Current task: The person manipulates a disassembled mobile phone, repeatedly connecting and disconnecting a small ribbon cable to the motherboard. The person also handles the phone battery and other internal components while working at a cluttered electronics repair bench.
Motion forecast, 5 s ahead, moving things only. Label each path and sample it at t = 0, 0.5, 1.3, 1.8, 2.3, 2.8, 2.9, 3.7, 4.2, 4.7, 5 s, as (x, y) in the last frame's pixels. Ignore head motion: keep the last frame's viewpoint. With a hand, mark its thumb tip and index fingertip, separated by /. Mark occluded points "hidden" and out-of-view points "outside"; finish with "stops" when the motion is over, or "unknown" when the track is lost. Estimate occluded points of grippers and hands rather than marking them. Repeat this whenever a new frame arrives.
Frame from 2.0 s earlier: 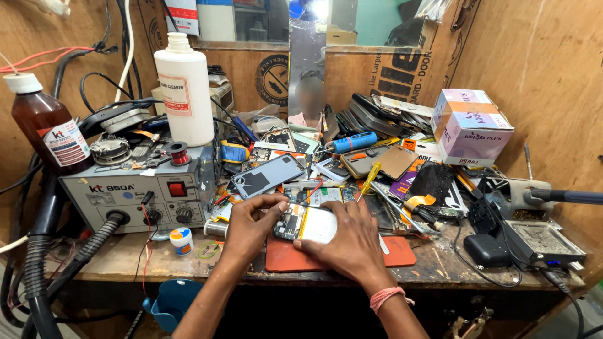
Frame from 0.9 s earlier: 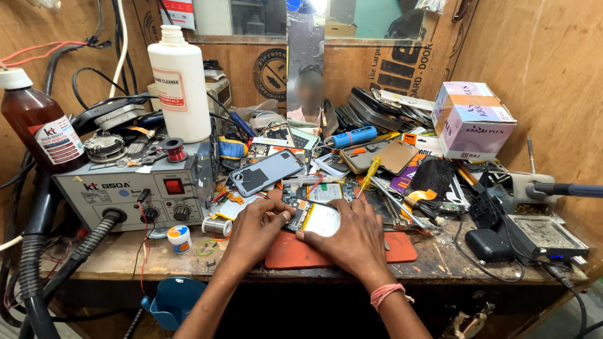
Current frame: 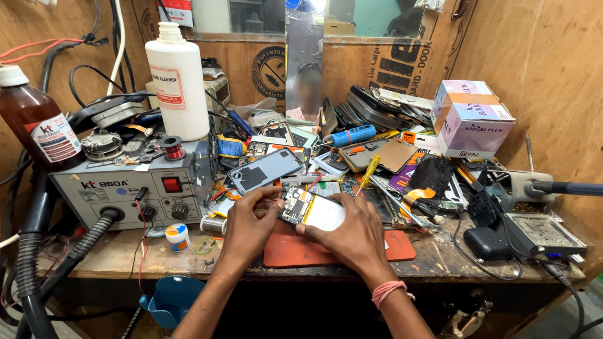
left hand: (282, 203)/(280, 189) (289, 209)/(282, 192) (286, 207)/(284, 193) (284, 213)/(284, 194) (280, 207)/(287, 194) (282, 213)/(286, 200) (281, 213)/(286, 201) (284, 213)/(288, 218) (279, 203)/(288, 214) (273, 196)/(283, 209) (270, 192)/(278, 210)
right hand: (299, 233)/(335, 202) (299, 236)/(334, 202) (299, 236)/(335, 202) (300, 236)/(335, 202) (301, 234)/(337, 201) (301, 234)/(337, 200) (300, 235)/(336, 201) (302, 233)/(336, 200) (306, 226)/(341, 197) (312, 225)/(331, 185) (313, 226)/(330, 186)

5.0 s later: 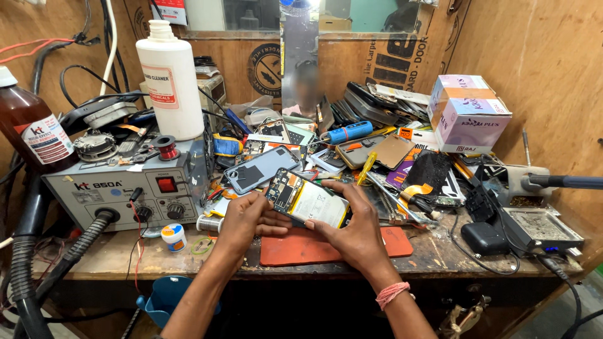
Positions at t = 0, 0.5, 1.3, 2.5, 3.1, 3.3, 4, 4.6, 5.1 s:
opened phone with exposed battery: (309, 201) (308, 201) (306, 202) (307, 203) (309, 201) (309, 202) (309, 203) (328, 186) (323, 190)
left hand: (264, 192)/(272, 209) (264, 194)/(274, 208) (270, 197)/(280, 202) (272, 195)/(283, 200) (274, 194)/(287, 204) (275, 195)/(288, 205) (276, 196)/(287, 207) (255, 186)/(268, 194) (302, 231)/(302, 208)
right hand: (308, 225)/(324, 185) (307, 225)/(324, 185) (303, 234)/(322, 185) (303, 236)/(323, 187) (308, 231)/(325, 186) (308, 232)/(325, 187) (307, 233)/(325, 187) (315, 212)/(347, 178) (312, 215)/(341, 182)

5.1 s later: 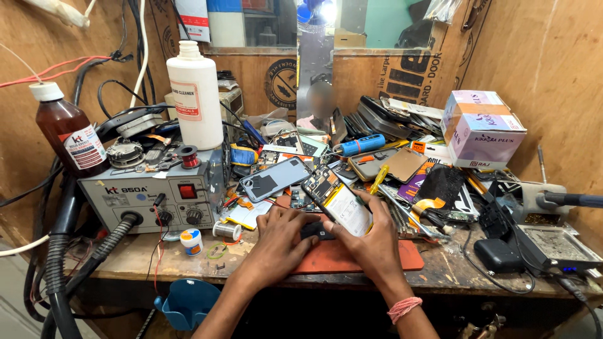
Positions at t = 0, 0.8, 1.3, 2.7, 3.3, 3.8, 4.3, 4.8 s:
opened phone with exposed battery: (337, 202) (323, 216) (316, 220) (317, 222) (316, 222) (312, 225) (317, 221) (320, 218)
black motherboard cover plate: (316, 230) (273, 198) (291, 209) (295, 213) (295, 213) (289, 219) (293, 218) (297, 213)
left hand: (316, 242)/(317, 219) (268, 201)/(264, 193) (284, 207)/(279, 199) (291, 213)/(287, 200) (290, 214)/(286, 199) (290, 210)/(293, 205) (295, 206)/(300, 205) (300, 206)/(304, 196)
right hand: (326, 226)/(355, 194) (323, 242)/(343, 201) (316, 247)/(331, 203) (316, 250)/(329, 203) (315, 251)/(328, 204) (317, 251)/(323, 204) (321, 248)/(328, 197) (323, 244)/(332, 196)

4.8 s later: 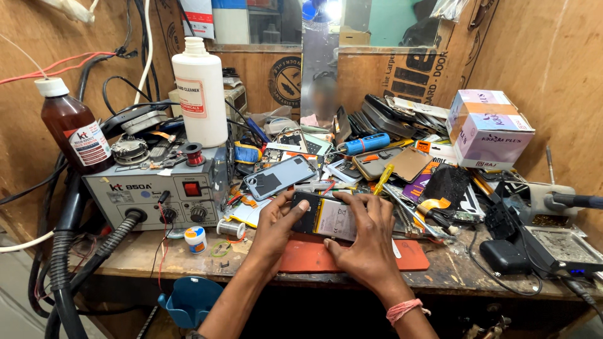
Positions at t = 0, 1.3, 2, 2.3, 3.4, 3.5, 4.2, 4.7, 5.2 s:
left hand: (306, 204)/(310, 194) (318, 212)/(309, 198) (311, 217)/(306, 202) (305, 213)/(303, 203) (291, 210)/(309, 198) (292, 209)/(312, 201) (307, 210)/(313, 203) (313, 213)/(314, 206) (317, 213)/(315, 208)
right hand: (329, 243)/(339, 195) (327, 240)/(323, 194) (325, 238)/(315, 195) (322, 233)/(313, 196) (336, 222)/(328, 198) (335, 223)/(326, 201) (335, 224)/(324, 202) (335, 226)/(323, 203) (321, 215)/(331, 207)

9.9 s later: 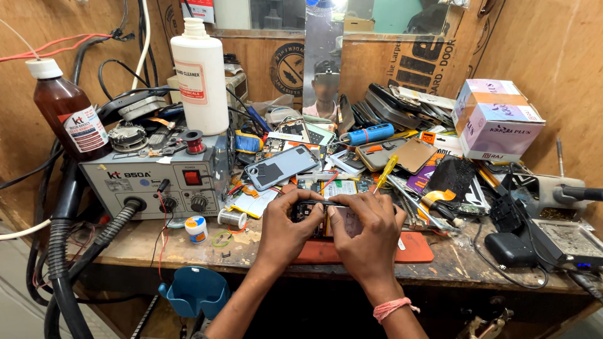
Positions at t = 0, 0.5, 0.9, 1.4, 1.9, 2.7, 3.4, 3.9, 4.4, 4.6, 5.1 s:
black motherboard cover plate: hidden hidden hidden hidden hidden (292, 195) (297, 213) (306, 216) (311, 217) stops
left hand: (322, 206)/(321, 201) (322, 207)/(322, 201) (323, 207)/(322, 202) (316, 208)/(323, 201) (318, 206)/(324, 201) (287, 199)/(296, 185) (300, 208)/(291, 186) (300, 206)/(295, 189) (301, 208)/(301, 196) stops
right hand: (330, 211)/(335, 200) (331, 208)/(335, 203) (330, 208)/(335, 202) (328, 208)/(337, 202) (324, 209)/(337, 201) (323, 205)/(340, 199) (323, 201)/(337, 199) (323, 201)/(337, 199) (324, 202)/(336, 199) (325, 201)/(337, 199) (335, 202)/(336, 198)

